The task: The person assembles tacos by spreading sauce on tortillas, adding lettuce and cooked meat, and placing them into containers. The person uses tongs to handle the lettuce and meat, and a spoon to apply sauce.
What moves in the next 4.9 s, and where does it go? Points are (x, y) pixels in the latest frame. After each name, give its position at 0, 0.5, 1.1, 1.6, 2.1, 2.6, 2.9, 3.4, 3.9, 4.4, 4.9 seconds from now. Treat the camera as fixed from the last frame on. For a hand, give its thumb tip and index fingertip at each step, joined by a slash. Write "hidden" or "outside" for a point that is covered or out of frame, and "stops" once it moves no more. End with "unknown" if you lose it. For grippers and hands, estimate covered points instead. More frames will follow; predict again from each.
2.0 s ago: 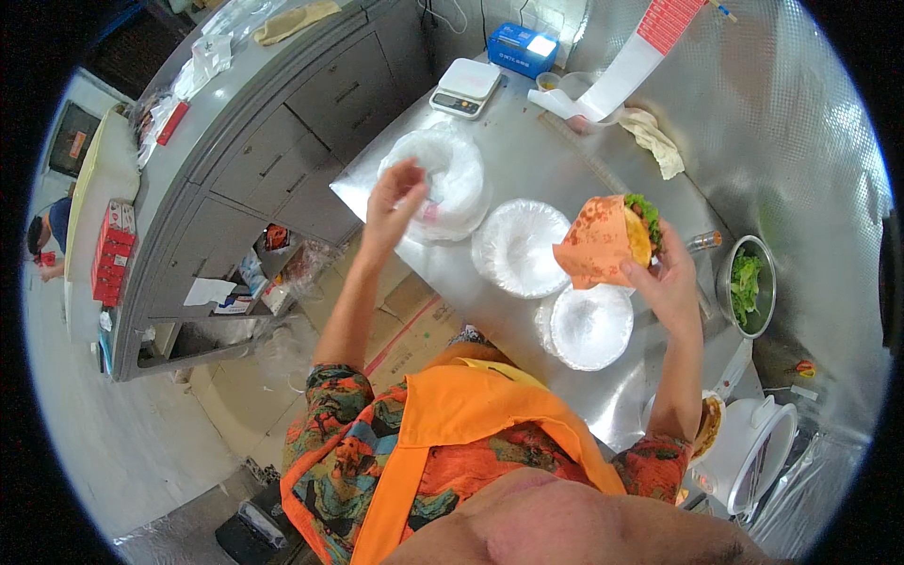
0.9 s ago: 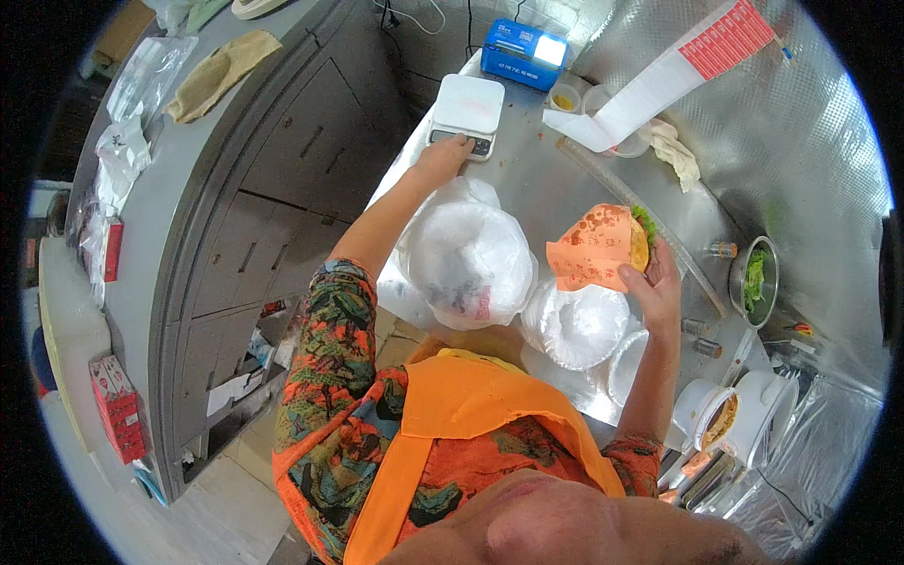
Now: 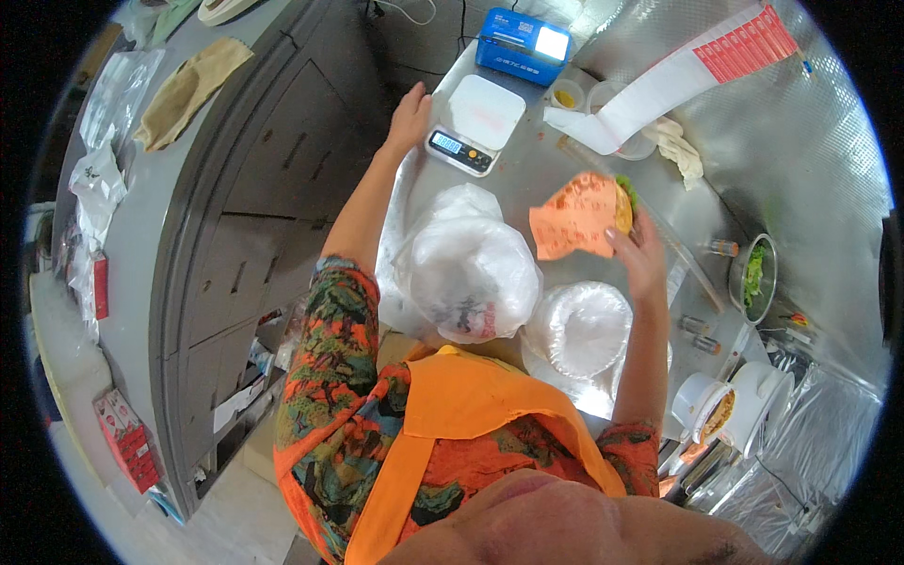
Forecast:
filled flatbread in orange paper sleeve: (582, 216) (531, 114) (501, 113) (495, 118) (498, 117) (509, 124) (622, 233) (650, 380) (624, 374) stops
metal tongs: hidden hidden hidden hidden hidden hidden hidden hidden (768, 436) (768, 436) (763, 404)
left hand: (427, 99)/(420, 85) (395, 170)/(389, 146) (399, 172)/(391, 161) (399, 172)/(390, 162) (400, 172)/(393, 163) (401, 168)/(391, 162) (390, 167)/(381, 160) (420, 332)/(417, 317) (591, 389)/(590, 356) (566, 385)/(561, 357) (542, 406)/(542, 399)
right hand: (610, 227)/(618, 197) (557, 120)/(560, 118) (523, 115)/(531, 115) (536, 107)/(531, 127) (543, 107)/(532, 131) (521, 125)/(532, 127) (635, 253)/(655, 228) (636, 390)/(665, 374) (608, 384)/(638, 360) (666, 423)/(690, 402) (755, 420)/(767, 416)

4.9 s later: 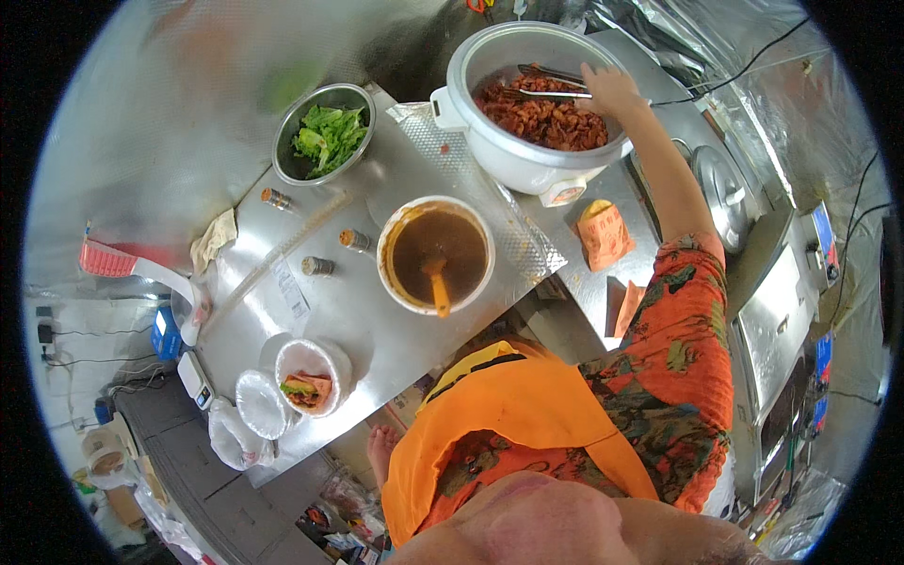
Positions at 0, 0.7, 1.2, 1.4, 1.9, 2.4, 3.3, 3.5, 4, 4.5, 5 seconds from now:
metal tongs: (551, 83) (537, 78) (537, 94) (548, 78) (523, 64) (314, 355) (326, 364) (324, 371) (317, 373) (321, 378) (312, 363)
left hand: (376, 430)/(379, 423) (406, 415)/(410, 420) (411, 417)/(414, 421) (411, 419)/(415, 423) (421, 420)/(425, 424) (402, 420)/(402, 412) (338, 428)/(324, 423) (334, 420)/(315, 414) (331, 405)/(307, 398) (326, 407)/(304, 398) (332, 417)/(312, 408)
right hand: (583, 99)/(586, 70) (567, 93)/(562, 76) (567, 101)/(564, 95) (589, 91)/(577, 88) (585, 84)/(571, 75) (357, 337)/(336, 322) (361, 368)/(349, 347) (361, 371)/(345, 352) (355, 372)/(338, 354) (356, 376)/(339, 357) (367, 362)/(343, 339)

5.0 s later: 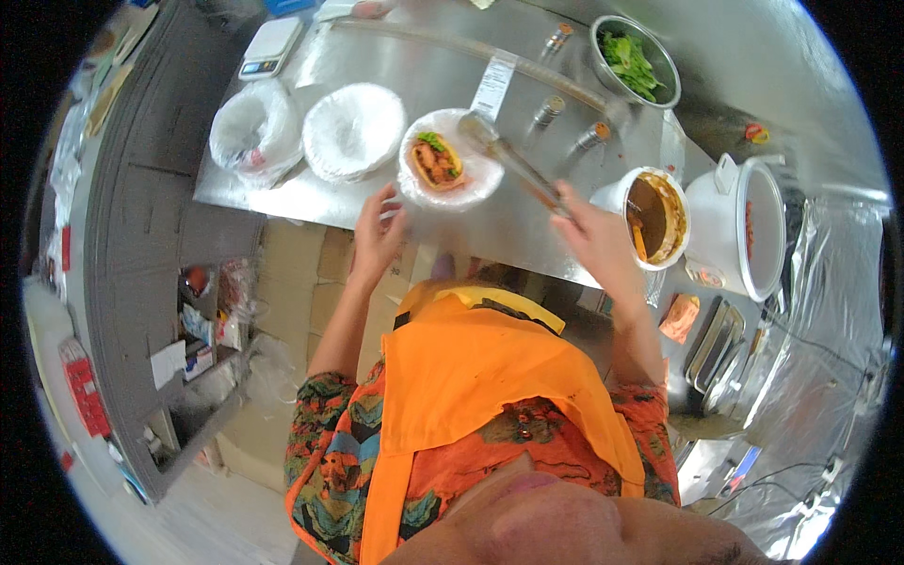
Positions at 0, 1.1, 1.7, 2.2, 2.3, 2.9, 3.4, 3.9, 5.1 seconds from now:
metal tongs: (516, 162) (754, 263) stops
split flatbread in orange paper sleeve: (681, 318) (666, 310) (569, 287) (557, 260) (567, 255) (571, 218) (583, 199) (577, 193) (572, 182)
orange sauce brush: (638, 237) (638, 237) (638, 237) (638, 237) (638, 237) (643, 224) (685, 243) (646, 253) (642, 234)
left hand: (401, 214)/(391, 186) (540, 301)/(547, 283) (577, 312)/(586, 262) (571, 296)/(566, 223) (573, 292)/(572, 217) (590, 266)/(580, 186) (593, 241)/(593, 169) (594, 233)/(592, 162) (580, 210)/(581, 146)
right hand: (568, 221)/(571, 184) (669, 311)/(685, 287) (581, 300)/(591, 283) (591, 275)/(587, 249) (599, 270)/(595, 245) (639, 226)/(640, 220) (695, 256)/(693, 242) (661, 267)/(668, 252) (669, 253)/(676, 240)

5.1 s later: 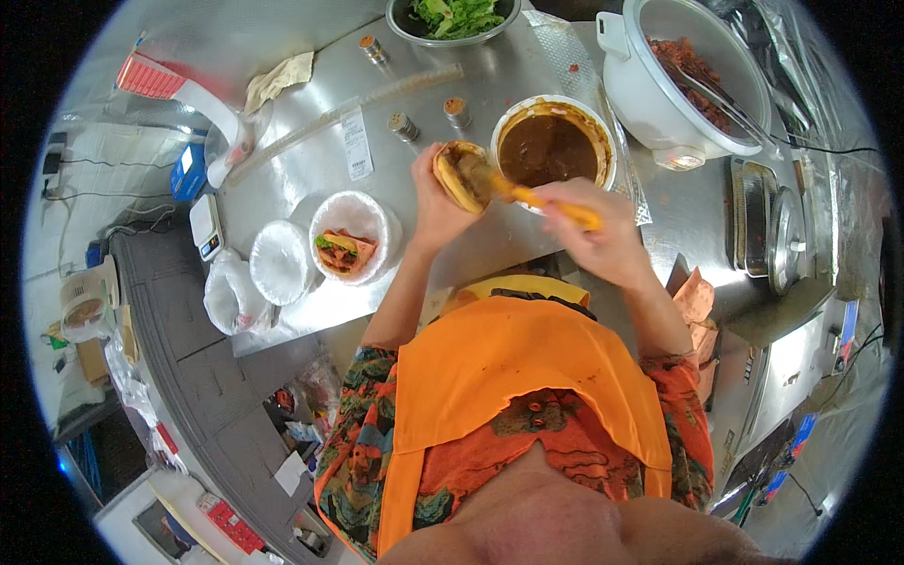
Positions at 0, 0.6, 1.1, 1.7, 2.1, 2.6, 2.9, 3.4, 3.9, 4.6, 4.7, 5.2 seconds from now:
metal tongs: (723, 106) (711, 91) outside outside outside (472, 77) (486, 56) (486, 77) (499, 81) outside outside outside
split flatbread in orange paper sleeve: (462, 177) (430, 160) (437, 132) (431, 134) (428, 107) (418, 91) (429, 100) (426, 99) (430, 102) (421, 110) stops
orange sauce brush: (530, 196) (564, 200) stops
small pale lettuce leaf: hidden hidden hidden hidden (416, 3) (390, 63) (401, 70) (411, 73) (414, 73) (415, 92) (413, 92) (409, 87)
left hand: (487, 197)/(433, 147) (467, 180)/(409, 135) (469, 152)/(410, 108) (465, 151)/(401, 112) (459, 117)/(396, 95) (455, 99)/(378, 84) (454, 118)/(389, 79) (454, 112)/(385, 84) (457, 117)/(393, 82) (448, 125)/(383, 93) (446, 125)/(380, 94) (446, 117)/(381, 93)
right hand: (553, 208)/(550, 190) (722, 98)/(727, 71) (733, 37)/(732, 11) outside (533, 4)/outside (524, 97)/(511, 61) (547, 62)/(524, 32) (538, 94)/(525, 70) (549, 85)/(535, 73) outside outside outside

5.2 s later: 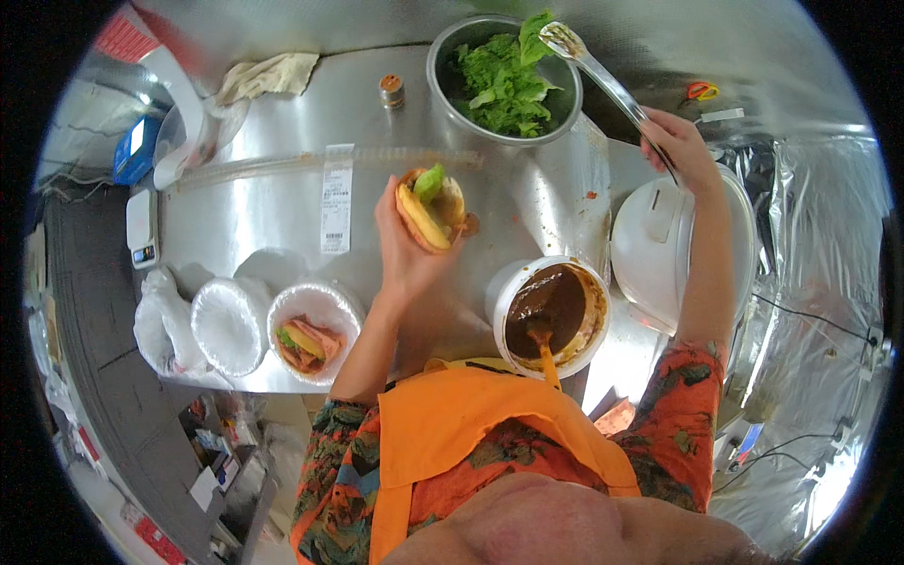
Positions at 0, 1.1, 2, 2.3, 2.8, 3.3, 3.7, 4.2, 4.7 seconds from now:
metal tongs: (610, 88) (592, 294) (715, 349) (718, 319) (743, 290) (712, 238) (692, 234) (688, 235) (720, 255)
split flatbread in orange paper sleeve: (431, 209) (469, 235) (607, 267) (639, 263) (637, 236) (636, 245) (640, 237) (642, 238) (661, 231)
frilly green lettuce leaf: (534, 40) (503, 245) (632, 253) (654, 252) (648, 227) (646, 235) (650, 229) (653, 230) (674, 223)
left hand: (457, 234)/(394, 178) (489, 262)/(430, 193) (594, 288)/(618, 227) (622, 279)/(660, 225) (624, 266)/(649, 194) (628, 282)/(642, 200) (631, 276)/(646, 193) (638, 278)/(646, 196) (651, 270)/(665, 191)
right hand: (643, 127)/(632, 116) (632, 352)/(635, 318) (723, 390)/(728, 375) (725, 349)/(729, 336) (745, 318)/(753, 299) (724, 263)/(724, 247) (709, 260)/(702, 243) (700, 264)/(699, 246) (727, 286)/(731, 264)

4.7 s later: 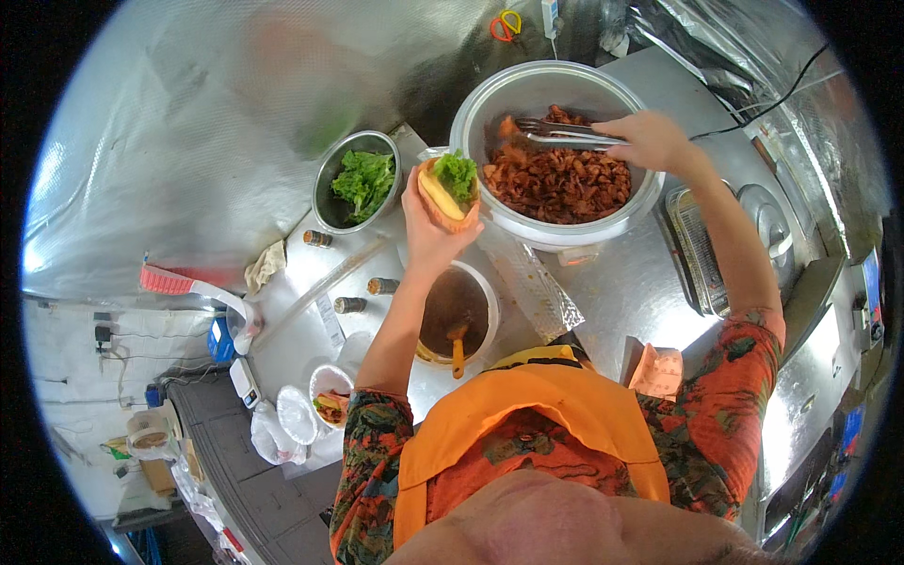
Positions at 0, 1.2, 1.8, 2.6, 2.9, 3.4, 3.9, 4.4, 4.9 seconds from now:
metal tongs: (571, 136) (577, 121) (585, 126) (588, 136) (592, 144) (583, 133) (632, 107) (607, 118) (607, 97)
split flatbread in orange paper sleeve: (449, 192) (460, 164) (489, 134) (491, 135) (428, 145) (444, 149) (496, 129) (495, 115) (502, 116)
frilly green lettuce leaf: (456, 175) (472, 146) (499, 96) (502, 103) (432, 118) (452, 126) (506, 105) (491, 83) (502, 83)
left hand: (479, 223)/(418, 169) (488, 194)/(422, 137) (530, 160)/(446, 103) (530, 161)/(458, 103) (481, 168)/(400, 126) (492, 180)/(409, 127) (527, 161)/(454, 98) (536, 140)/(455, 91) (545, 144)/(469, 88)
right hand: (612, 151)/(598, 128) (652, 158)/(629, 131) (648, 156)/(626, 117) (683, 161)/(659, 122) (635, 157)/(618, 128) (631, 154)/(614, 127) (701, 151)/(685, 113) (664, 171)/(653, 128) (672, 160)/(661, 116)

